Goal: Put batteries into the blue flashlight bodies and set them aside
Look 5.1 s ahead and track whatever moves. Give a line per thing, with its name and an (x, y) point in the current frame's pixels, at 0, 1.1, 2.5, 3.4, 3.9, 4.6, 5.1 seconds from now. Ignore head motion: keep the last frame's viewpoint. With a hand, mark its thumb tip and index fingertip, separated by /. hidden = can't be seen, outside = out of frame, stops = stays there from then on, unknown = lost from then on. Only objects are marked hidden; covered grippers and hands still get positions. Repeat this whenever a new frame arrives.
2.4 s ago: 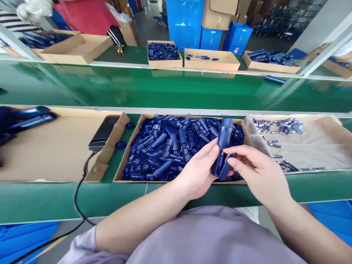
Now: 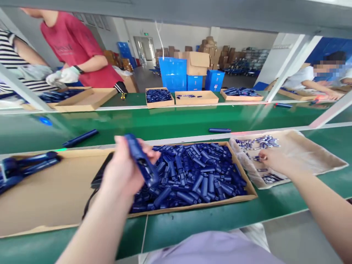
blue flashlight body: (141, 161) (201, 171) (214, 181) (211, 175) (211, 173) (209, 168) (210, 169)
small battery: hidden hidden (212, 190) (209, 182) (209, 180) (208, 180) (205, 176)
left hand: (122, 138)/(143, 144) (193, 158)/(203, 162) (216, 166)/(221, 170) (211, 164)/(216, 161) (211, 165)/(212, 158) (209, 162)/(211, 156) (215, 168)/(217, 162)
right hand: (261, 159)/(260, 160) (208, 200)/(201, 183) (222, 196)/(213, 190) (239, 172)/(227, 164) (228, 182)/(216, 177) (216, 179)/(210, 170) (230, 175)/(228, 174)

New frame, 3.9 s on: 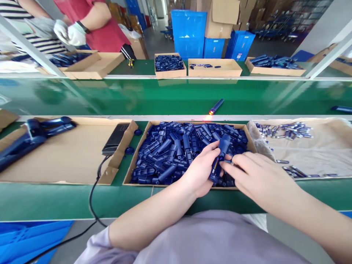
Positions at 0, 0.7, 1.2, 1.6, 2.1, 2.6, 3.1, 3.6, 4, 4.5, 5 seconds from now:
blue flashlight body: (219, 158) (219, 152) (220, 154) (213, 148) (220, 150) (229, 143) (240, 149) (237, 149) (220, 147) (221, 144) (219, 148)
blue battery cover: hidden hidden hidden hidden hidden (243, 161) (256, 157) (271, 151) (247, 143) (220, 163) (212, 164)
small battery: (216, 166) (216, 166) (212, 160) (210, 156) (216, 162) hidden hidden hidden (215, 160) hidden hidden
small battery: (227, 161) (219, 164) (220, 166) (214, 156) (219, 162) (217, 149) (231, 156) (224, 158) (219, 160) hidden hidden
left hand: (221, 150)/(223, 142) (220, 146)/(223, 140) (226, 154)/(229, 148) (216, 146)/(220, 145) (225, 150)/(230, 153) (241, 153)/(238, 153) (251, 154)/(246, 154) (243, 157)/(246, 159) (219, 146)/(227, 146) (216, 149)/(223, 139) (219, 148)/(224, 153)
right hand: (239, 172)/(226, 164) (226, 167)/(220, 155) (242, 163)/(238, 161) (230, 161)/(231, 163) (225, 171)/(225, 165) (242, 166)/(238, 156) (248, 171)/(233, 155) (274, 153)/(273, 145) (254, 145)/(254, 128) (228, 158)/(222, 150) (224, 158)/(229, 132)

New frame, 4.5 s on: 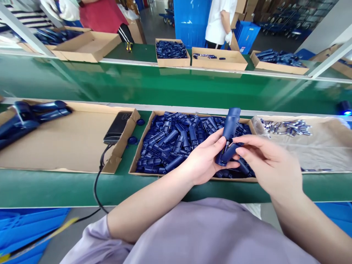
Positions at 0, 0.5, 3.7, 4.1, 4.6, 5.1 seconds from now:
blue flashlight body: (228, 136) (225, 140) outside stops
blue flashlight body: hidden hidden (246, 147) (245, 160) (225, 145) (223, 144)
blue battery cover: (230, 153) (221, 154) hidden hidden hidden hidden
left hand: (227, 139)/(233, 130) (231, 138)/(233, 144) (234, 157)/(234, 149) (262, 172)/(250, 153) (221, 139)/(234, 145) (220, 140)/(228, 139)
right hand: (239, 148)/(233, 140) (233, 149)/(240, 123) (295, 149)/(273, 140) (270, 136)/(263, 123) (281, 129)/(276, 127) (231, 152)/(228, 149)

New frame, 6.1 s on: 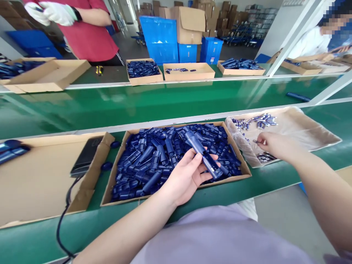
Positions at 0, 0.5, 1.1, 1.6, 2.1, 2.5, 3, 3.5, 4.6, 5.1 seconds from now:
blue flashlight body: (203, 155) (200, 153) (203, 156) (205, 158) (186, 144) (196, 151) (204, 154) (206, 158) (186, 114) (214, 108)
small battery: hidden (208, 160) (208, 163) (199, 159) (190, 155) (198, 161) hidden hidden hidden hidden
small battery: hidden hidden hidden (211, 165) (193, 153) (201, 160) hidden hidden hidden hidden
left hand: (200, 153)/(205, 151) (204, 155)/(206, 153) (198, 152)/(208, 150) (204, 155)/(211, 152) (186, 144)/(193, 145) (196, 150)/(202, 150) (204, 155)/(212, 157) (202, 152)/(212, 165) outside unknown
right hand: (256, 145)/(257, 145) (215, 164)/(211, 163) (258, 139)/(260, 140) (214, 159)/(209, 157) (226, 155)/(220, 150) (223, 156)/(224, 156) (211, 163)/(206, 162) (209, 168)/(196, 164) (192, 115)/(194, 118) (253, 110)/(255, 114)

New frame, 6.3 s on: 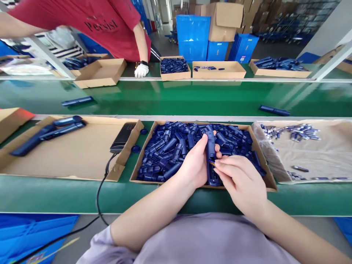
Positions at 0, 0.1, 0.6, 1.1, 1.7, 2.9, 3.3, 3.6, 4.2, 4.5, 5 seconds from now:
blue flashlight body: (212, 156) (209, 156) (205, 148) (212, 160) (218, 159) (210, 162) (215, 162) (216, 161) (212, 157) (212, 155) (205, 147)
small battery: (213, 164) (212, 165) (208, 167) (205, 168) (215, 172) (205, 168) (210, 168) (214, 169) hidden hidden hidden
small battery: hidden hidden hidden hidden (221, 171) (210, 169) (214, 170) (218, 170) (212, 165) (209, 162) (205, 158)
small battery: hidden hidden hidden hidden hidden hidden (281, 145) (237, 161) (223, 160) (218, 164) (209, 157)
left hand: (207, 134)/(216, 133) (205, 137)/(215, 135) (202, 136)/(204, 137) (212, 139)/(224, 141) (216, 144)/(224, 147) (215, 146)/(228, 152) (218, 149)/(225, 160) (221, 145)/(224, 157) (216, 141)/(219, 139) (215, 141)/(217, 137) (207, 134)/(211, 140)
right hand: (222, 169)/(215, 167) (219, 171)/(213, 167) (207, 183)/(201, 164) (300, 164)/(300, 163) (219, 166)/(220, 162) unknown

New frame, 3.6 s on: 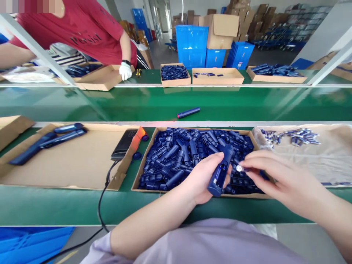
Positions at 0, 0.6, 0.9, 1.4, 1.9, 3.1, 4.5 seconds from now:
blue flashlight body: (221, 170) (217, 165) (216, 163) (209, 155) (214, 156) (217, 160) (200, 114)
small battery: (221, 177) (215, 172) (212, 169) (208, 165) (212, 167) hidden hidden
small battery: (240, 168) (227, 167) (222, 171) (212, 164) (216, 166) hidden hidden
left hand: (224, 152)/(227, 164) (219, 148)/(221, 145) (218, 148)/(219, 143) (209, 141)/(213, 147) (212, 143)/(219, 150) (219, 147)/(226, 145) (248, 121)/(251, 116)
right hand: (250, 173)/(239, 165) (229, 168)/(228, 164) (226, 169)/(223, 164) (246, 161)/(242, 155) (225, 170)/(228, 165) (228, 165)/(223, 160) (297, 154)/(269, 146)

